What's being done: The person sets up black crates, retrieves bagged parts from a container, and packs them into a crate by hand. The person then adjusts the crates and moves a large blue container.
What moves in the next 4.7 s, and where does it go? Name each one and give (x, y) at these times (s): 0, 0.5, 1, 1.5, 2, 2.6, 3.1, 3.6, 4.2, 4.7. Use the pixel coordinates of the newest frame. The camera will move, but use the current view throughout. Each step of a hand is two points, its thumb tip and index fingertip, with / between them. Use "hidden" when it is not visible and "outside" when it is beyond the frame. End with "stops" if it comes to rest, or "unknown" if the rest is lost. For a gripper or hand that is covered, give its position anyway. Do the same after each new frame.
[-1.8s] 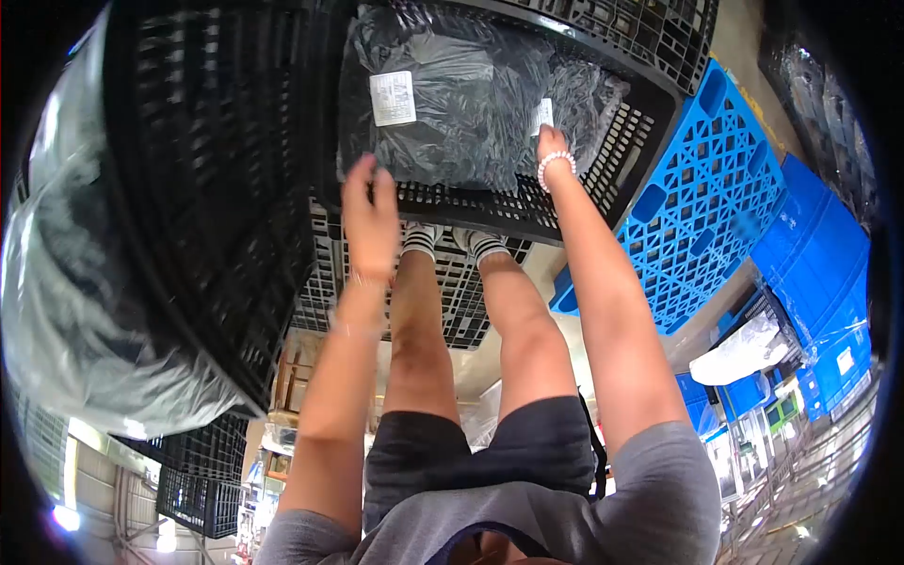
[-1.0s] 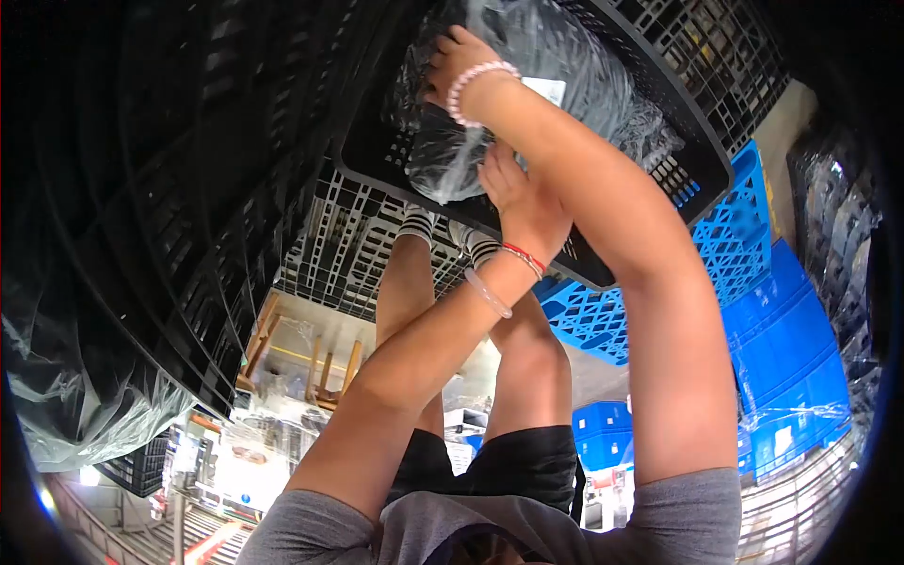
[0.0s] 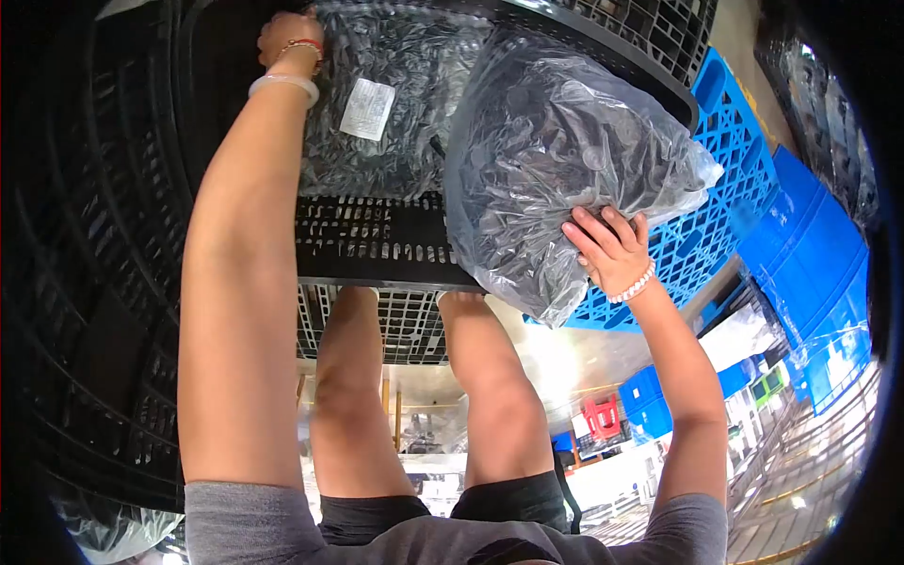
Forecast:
plastic bag of black parts with white label: (568, 172) (565, 179) (556, 168) (567, 180) (447, 134) (408, 123) (373, 131) (358, 157) stops
plastic bag of black parts with white label: (388, 102) (372, 106) (322, 115) (356, 97) (332, 39) hidden hidden hidden hidden hidden
left hand: (318, 6)/(277, 18) (334, 83)/(318, 96) (352, 138)/(342, 152) (336, 121)/(319, 116) (328, 57)/(318, 32) (349, 117)/(282, 111) (223, 135)/(260, 115) (266, 266)/(217, 220) (129, 515)/(129, 493) (119, 534)/(105, 487)
right hand: (581, 252)/(568, 225) (578, 253)/(566, 225) (573, 254)/(560, 223) (567, 256)/(556, 224) (347, 217)/(340, 201) (553, 101)/(514, 105) (494, 137)/(457, 119) (526, 152)/(531, 147) unknown

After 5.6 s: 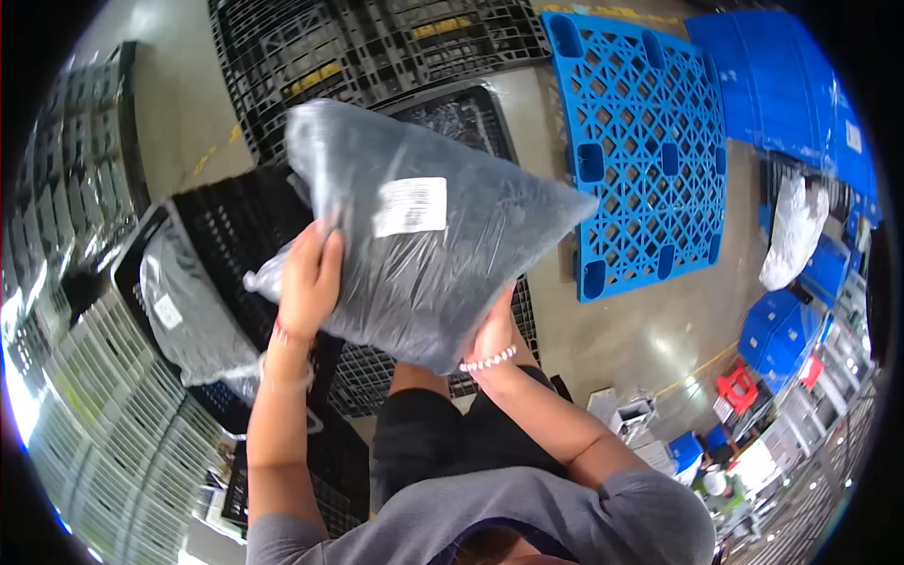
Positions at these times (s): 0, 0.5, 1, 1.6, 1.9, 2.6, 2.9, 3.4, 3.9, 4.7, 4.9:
plastic bag of black parts with white label: (421, 233) (453, 178) (432, 170) (438, 162) (422, 168) (383, 173) (383, 173) (416, 173) (435, 173) stops
left hand: (335, 240)/(336, 219) (454, 132)/(450, 131) (395, 144)/(377, 130) (428, 178)/(418, 163) (358, 238)/(350, 237) (350, 247)/(370, 240) (342, 239)/(356, 226) (389, 216)/(389, 209) (430, 193)/(429, 182) (432, 196)/(435, 181) (427, 203)/(425, 193)
right hand: (510, 280)/(466, 261) (476, 219)/(463, 226) (475, 228)/(482, 224) (398, 151)/(382, 137) (388, 159)/(369, 143) (338, 159)/(348, 148) (337, 171)/(340, 162) (426, 190)/(414, 177) (448, 182)/(436, 172) stops

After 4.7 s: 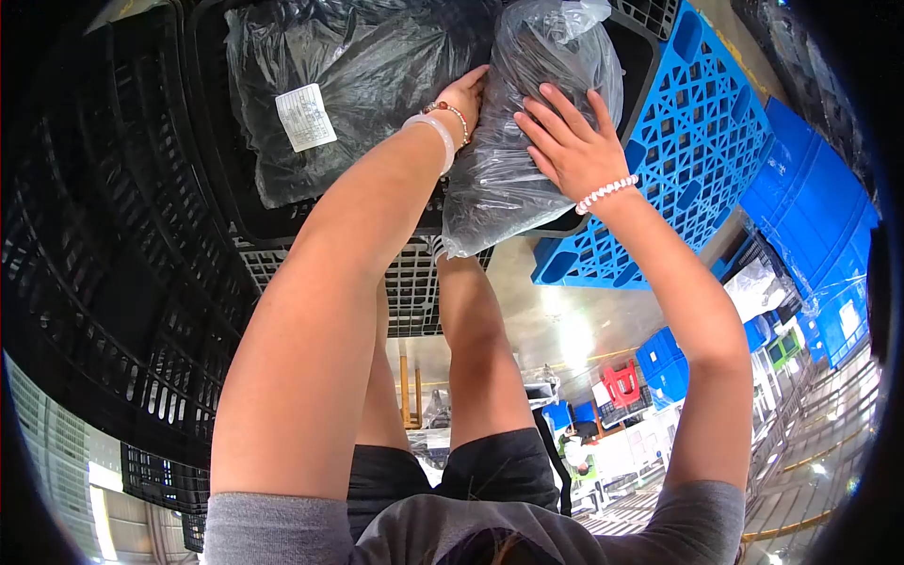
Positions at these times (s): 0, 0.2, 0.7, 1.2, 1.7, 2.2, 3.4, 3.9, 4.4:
plastic bag of black parts with white label: (353, 92) (357, 91) (340, 95) (326, 82) stops
plastic bag of black parts with white label: (534, 124) (538, 132) (519, 120) (529, 92) (524, 95) (520, 97) (521, 82) stops
left hand: (465, 132)/(474, 108) (456, 142)/(455, 121) (432, 144)/(423, 133) (497, 195)/(482, 143) (462, 217)/(461, 183) (441, 203)/(428, 192) (437, 79)/(424, 36) (445, 87)/(425, 41) (425, 92)/(396, 44)
right hand: (537, 146)/(525, 118) (541, 148)/(530, 120) (461, 109)/(457, 86) (477, 37)/(473, 3) (490, 24)/outside (470, 37)/outside (493, 80)/(511, 42) (526, 98)/(551, 64) (492, 54)/(510, 13)

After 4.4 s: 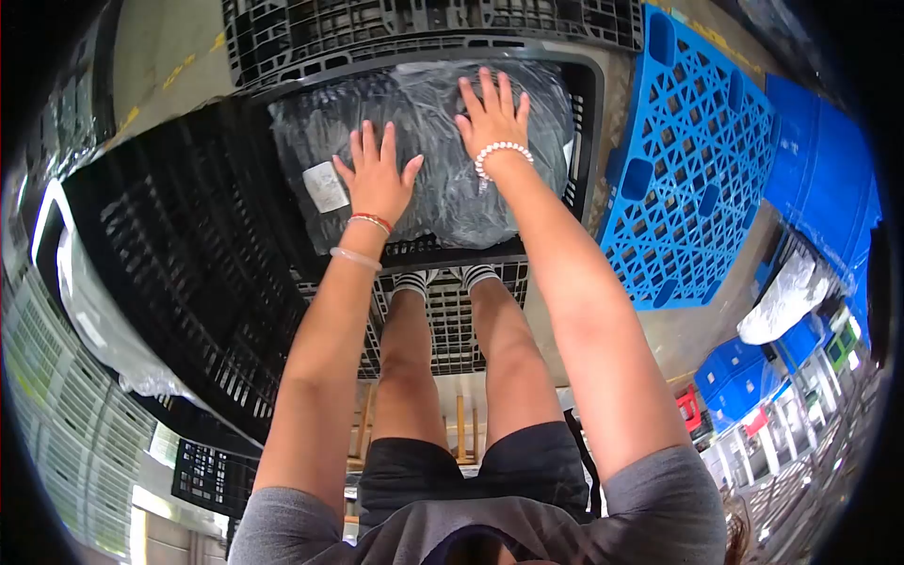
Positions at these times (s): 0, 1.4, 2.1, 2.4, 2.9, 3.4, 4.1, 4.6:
black perforated plastic crate: (113, 297) (227, 344) (243, 343) (278, 331) (389, 251) (404, 252) (442, 259) (397, 233)
left hand: (416, 158)/(389, 126) (262, 444)/(257, 436) (235, 440)/(243, 437) (224, 431)/(233, 429) (184, 345)/(192, 334) (194, 344)/(197, 342) (194, 334)/(195, 327) (181, 347)/(186, 346)
right hand: (461, 118)/(465, 83) (268, 352)/(254, 311) (193, 339)/(210, 281) (315, 332)/(350, 278) (694, 259)/(685, 266) (697, 262)/(684, 275) (696, 268)/(681, 285) (698, 255)/(696, 264)

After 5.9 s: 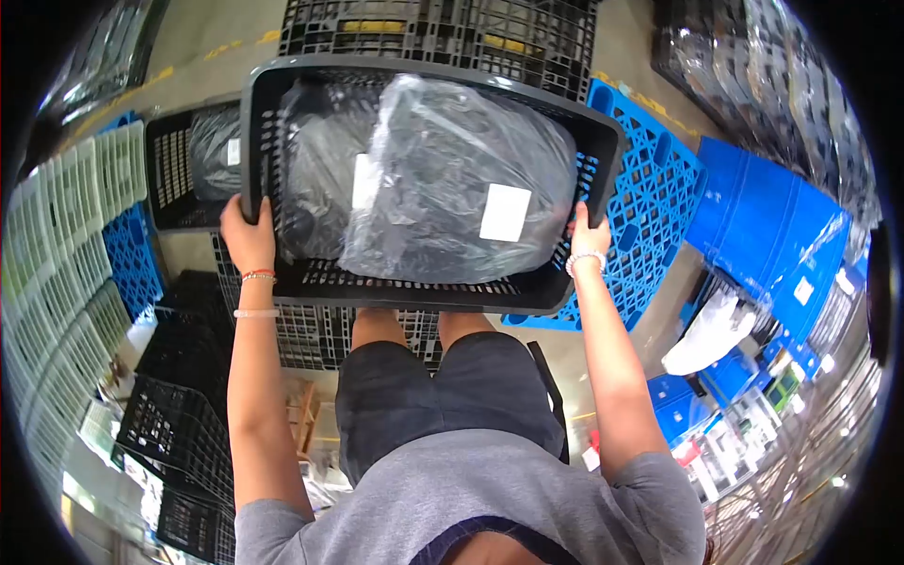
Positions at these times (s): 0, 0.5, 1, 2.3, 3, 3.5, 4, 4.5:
plastic bag of black parts with white label: (459, 181) (459, 188) (447, 192) (303, 357) (229, 354) (227, 476) (261, 470) (238, 443)
plastic bag of black parts with white label: (325, 177) (325, 177) (325, 177) (325, 177) (391, 168) (296, 188) (302, 185) (362, 194)
left hand: (265, 197)/(244, 195) (412, 134)/(371, 145) (441, 174)/(427, 160) outside/(302, 529) (132, 520)/(97, 490) outside outside/(193, 547) outside/(189, 561)
right hand: (581, 202)/(583, 214) (542, 253)/(560, 237) (548, 249)/(521, 237) (479, 263)/(475, 259) (435, 248)/(443, 258) (241, 303)/(254, 301) (233, 286)/(253, 289) (369, 275)/(376, 277)

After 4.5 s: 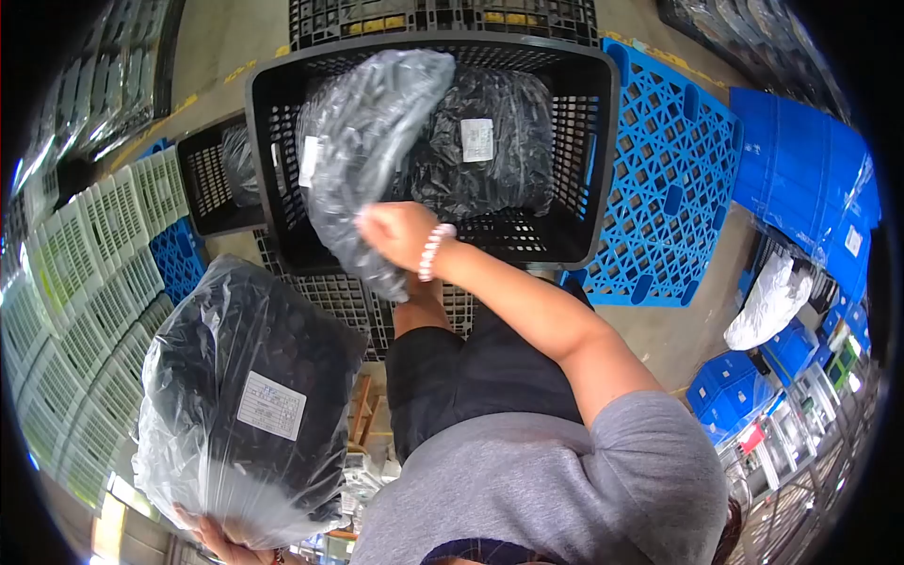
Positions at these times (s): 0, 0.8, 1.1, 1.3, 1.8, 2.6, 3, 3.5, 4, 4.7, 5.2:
plastic bag of black parts with white label: (251, 403) (255, 379) (246, 381) (271, 378) (458, 173) (474, 142) (462, 144) (423, 141) (492, 145) (544, 160) (539, 161)
plastic bag of black parts with white label: (364, 162) (376, 148) (337, 161) (337, 161) (337, 161) (337, 161) (337, 161) (337, 161) (337, 161) (389, 149) (381, 150)
left hand: (213, 529)/(188, 511) (234, 512)/(192, 491) (190, 523)/(161, 487) outside/(177, 522) (275, 199)/(276, 164) (450, 191)/(424, 162) (442, 207)/(406, 179) (407, 211)/(378, 191) (528, 228)/(524, 215) (483, 164)/(482, 147) (436, 176)/(430, 163)
right hand: (361, 224)/(373, 229) (393, 115)/(428, 86) (440, 138)/(464, 114) (426, 190)/(405, 196) (597, 158)/(559, 151) (535, 137)/(542, 107) (397, 114)/(386, 78) (364, 117)/(359, 96) (445, 156)/(454, 136) (501, 181)/(500, 151) (495, 178)/(495, 150)

